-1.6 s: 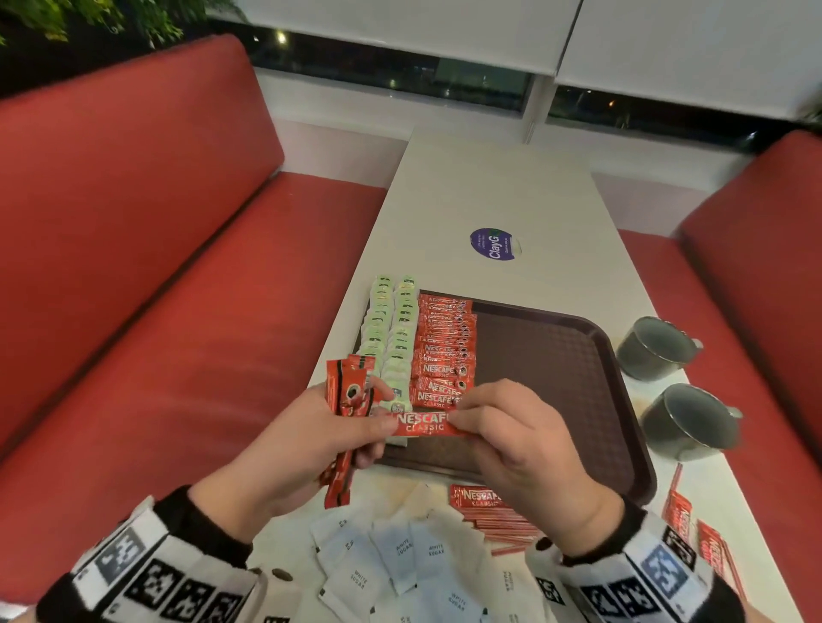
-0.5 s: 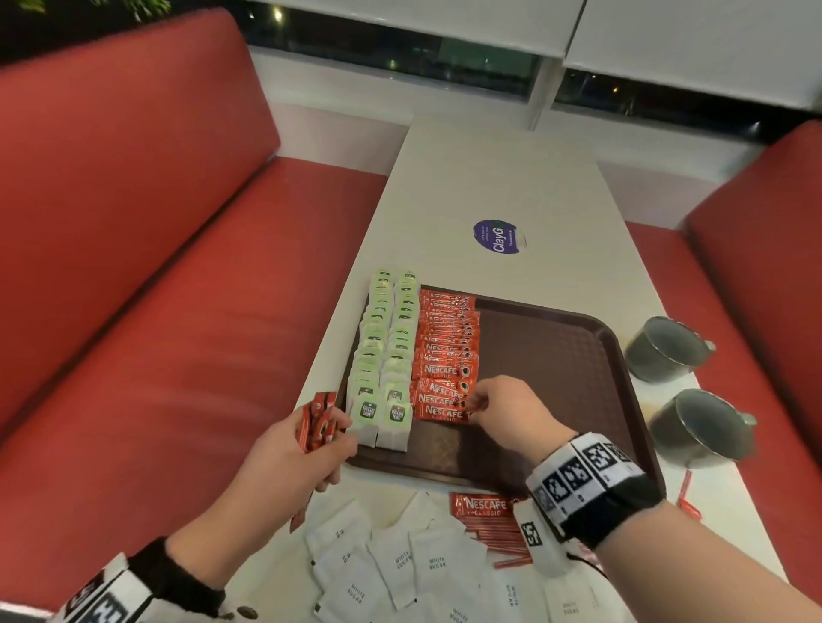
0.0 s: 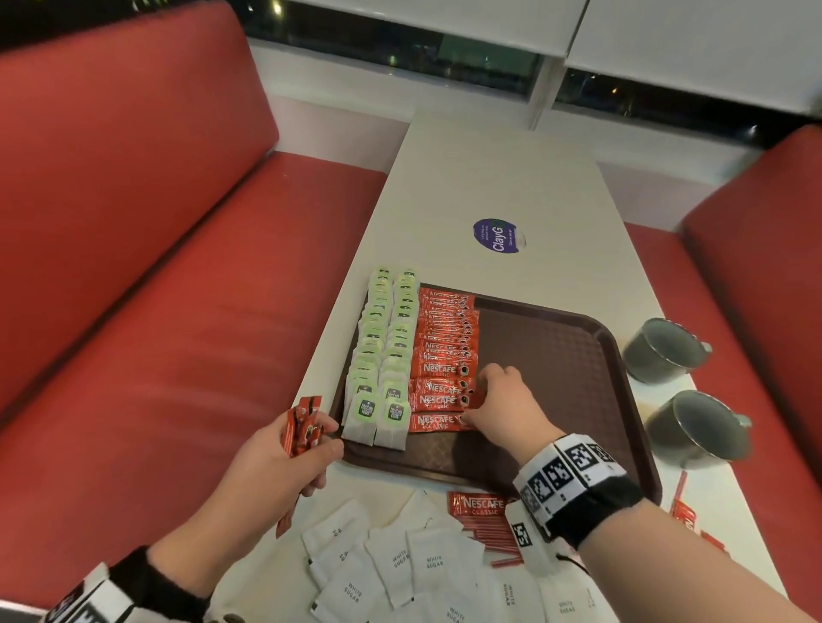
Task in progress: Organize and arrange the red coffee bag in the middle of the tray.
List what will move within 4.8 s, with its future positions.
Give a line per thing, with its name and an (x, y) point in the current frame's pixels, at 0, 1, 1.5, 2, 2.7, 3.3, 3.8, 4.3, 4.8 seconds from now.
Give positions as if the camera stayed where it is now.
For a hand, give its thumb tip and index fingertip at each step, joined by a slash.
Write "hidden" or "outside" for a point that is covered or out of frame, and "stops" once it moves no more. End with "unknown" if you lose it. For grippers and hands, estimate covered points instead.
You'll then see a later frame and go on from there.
bunch of red coffee sachets: (299, 443) (294, 448) (305, 444) (326, 414) (375, 399) (398, 453) (325, 408) (315, 414) (368, 428)
red Nescafe sachet: hidden hidden hidden (363, 432) (422, 429) (422, 486) (444, 422) stops
left hand: (336, 445)/(335, 432) (331, 449)/(330, 435) (346, 437)/(348, 418) (353, 406)/(369, 375) (428, 416)/(417, 410) (414, 478)/(426, 465) (356, 422)/(357, 412) (331, 442)/(347, 424) (398, 446)/(411, 433)
right hand: (460, 409)/(475, 382) (448, 414)/(451, 394) (457, 408)/(461, 390) (414, 395)/(426, 407) (458, 403)/(453, 404) (438, 482)/(435, 477) (464, 419)/(467, 424) (453, 403)/(453, 405) (394, 414)/(399, 401)

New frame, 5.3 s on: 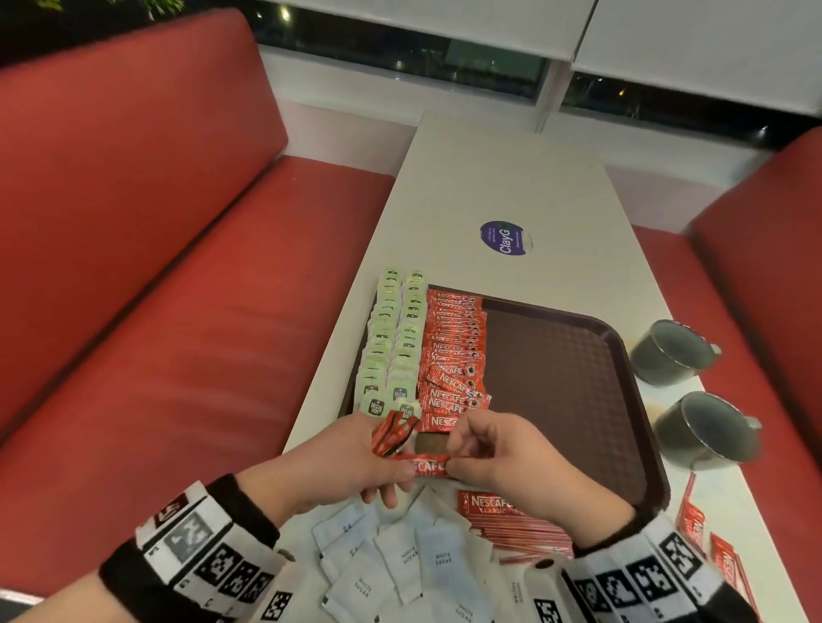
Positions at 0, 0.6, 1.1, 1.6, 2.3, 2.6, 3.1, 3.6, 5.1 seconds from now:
bunch of red coffee sachets: (392, 434) (347, 419) (341, 423) (325, 425) (325, 425) (324, 425) (324, 428) (316, 423) (325, 430)
red Nescafe sachet: (424, 466) (448, 432) (452, 434) stops
left hand: (416, 469)/(412, 470) (374, 436)/(376, 438) (372, 441)/(370, 442) (361, 443)/(357, 441) (352, 441)/(357, 441) (351, 441)/(356, 441) (350, 443)/(354, 445) (344, 438)/(350, 444) (359, 451)/(360, 449)
right hand: (446, 471)/(456, 464) (464, 429)/(469, 430) (469, 400)/(476, 389) (437, 398)/(444, 372) (468, 367)/(469, 353) (497, 385)/(496, 389) (499, 368)/(491, 370) (501, 353)/(498, 353) (470, 445)/(475, 426)

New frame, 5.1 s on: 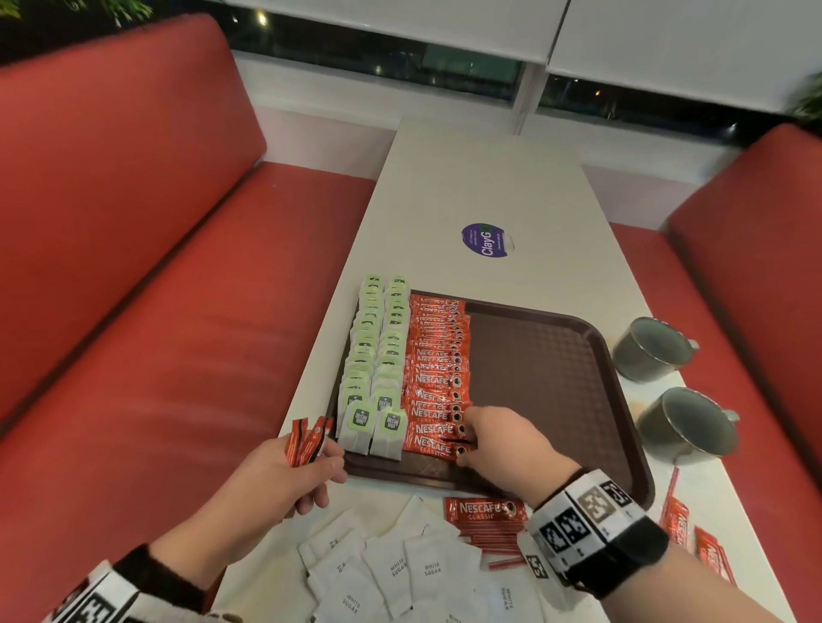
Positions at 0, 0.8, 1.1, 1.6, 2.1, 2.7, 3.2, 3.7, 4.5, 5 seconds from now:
bunch of red coffee sachets: (307, 444) (344, 450) (350, 447) (380, 442) (391, 449) (378, 446) (305, 515) (331, 492) hidden hidden
red Nescafe sachet: hidden hidden hidden (407, 439) (464, 476) (471, 422) (442, 444) (434, 425) hidden hidden
left hand: (341, 465)/(343, 463) (370, 439)/(393, 439) (374, 435)/(399, 437) (419, 461)/(424, 461) (437, 468)/(427, 487) (426, 447)/(432, 467) (320, 510)/(310, 507) (321, 491)/(349, 491) (418, 441)/(446, 437) (422, 458)/(430, 436)
right hand: (456, 452)/(461, 432) (435, 424)/(443, 414) (431, 422)/(444, 418) (410, 410)/(412, 409) (485, 465)/(492, 455) (442, 435)/(437, 434) (467, 430)/(453, 433) (451, 417)/(439, 414) (446, 441)/(439, 438) (497, 467)/(496, 467)

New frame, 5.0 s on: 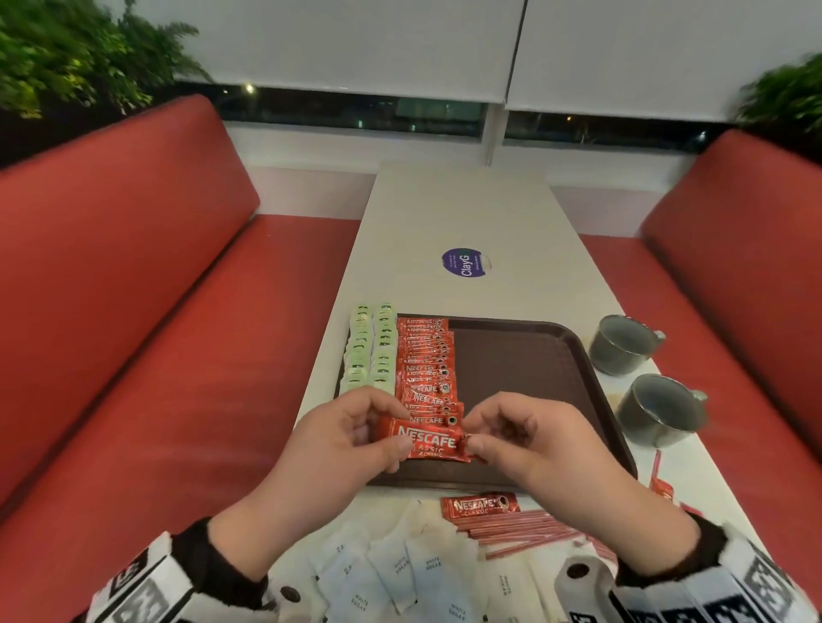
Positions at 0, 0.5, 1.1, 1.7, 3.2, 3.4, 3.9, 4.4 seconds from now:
red Nescafe sachet: (426, 441) (438, 450) (427, 463) (427, 449) (427, 442) (424, 440) (433, 454) (433, 454)
left hand: (404, 447)/(406, 424) (340, 469)/(343, 447) (318, 475)/(319, 459) (312, 482)/(314, 466) (305, 496)/(310, 474) (309, 496)/(310, 472) (309, 492)/(312, 472) (306, 495)/(304, 476)
right hand: (465, 445)/(462, 443) (477, 440)/(471, 449) (448, 448)/(457, 437) (443, 440)/(447, 430) (437, 437)/(441, 423) (429, 433)/(433, 417) (445, 397)/(449, 386) (444, 394)/(442, 389)

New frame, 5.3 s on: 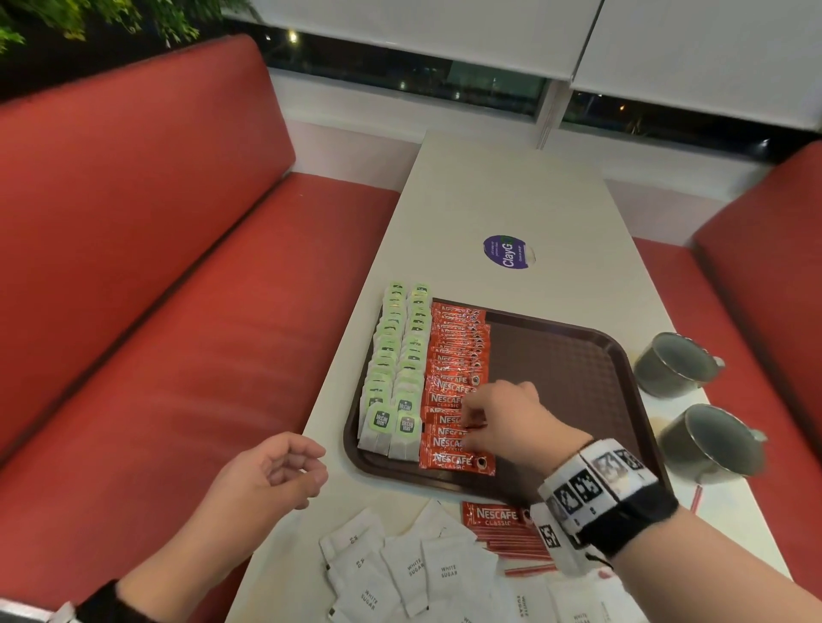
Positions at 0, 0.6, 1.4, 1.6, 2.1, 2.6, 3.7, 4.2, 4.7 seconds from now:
red Nescafe sachet: (497, 515) (497, 515) (497, 515) (497, 515) (497, 515) (503, 526) (565, 553) (476, 535) (379, 563)
red Nescafe sachet: hidden outside outside outside outside outside outside outside (406, 574)
left hand: (326, 480)/(323, 459) (329, 490)/(331, 472) (495, 519)/(487, 520) (491, 513)/(485, 519) (491, 518)/(500, 512) (494, 534)/(494, 532) (582, 622)/(597, 603) (521, 593)/(505, 606) (419, 602)/outside
right hand: (456, 432)/(464, 423) (472, 427)/(488, 433) outside outside outside outside outside outside outside

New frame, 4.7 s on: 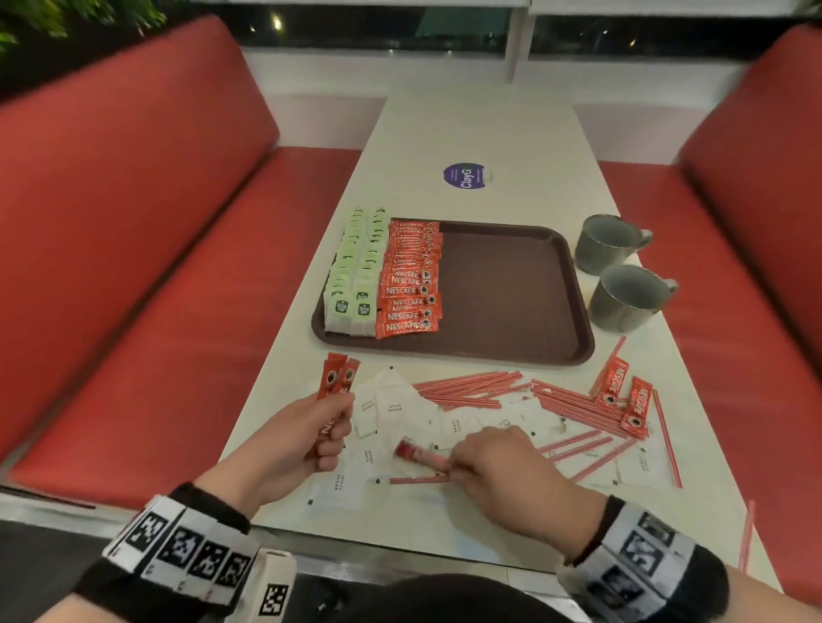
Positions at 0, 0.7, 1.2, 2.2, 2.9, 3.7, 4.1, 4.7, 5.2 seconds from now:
red Nescafe sachet: (426, 457) (488, 430) hidden hidden hidden hidden hidden hidden hidden
red Nescafe sachet: (613, 382) (613, 382) (613, 382) (488, 387) hidden hidden hidden hidden hidden
red Nescafe sachet: (637, 406) (637, 406) (637, 406) hidden (631, 373) (400, 333) (403, 322) (387, 319) (387, 319)
bunch of red coffee sachets: hidden (471, 426) (403, 390) (479, 386) (417, 383) (297, 319) (295, 325) (329, 324) (330, 319)
red Nescafe sachet: hidden hidden hidden hidden hidden hidden hidden (341, 323) (371, 347)
left hand: (354, 398)/(347, 414) (504, 463)/(488, 464) (428, 404)/(405, 425) (502, 420)/(501, 415) (446, 401)/(432, 407) (319, 334)/(315, 335) (315, 340)/(313, 345) (348, 329)/(344, 333) (353, 334)/(349, 332)
right hand: (449, 472)/(452, 482) (495, 447)/(500, 442) (659, 407)/(616, 392) (571, 385)/(576, 383) (621, 379)/(636, 393) (412, 324)/(413, 327) (412, 316)/(413, 318) (380, 284)/(387, 299) (399, 348)/(395, 337)

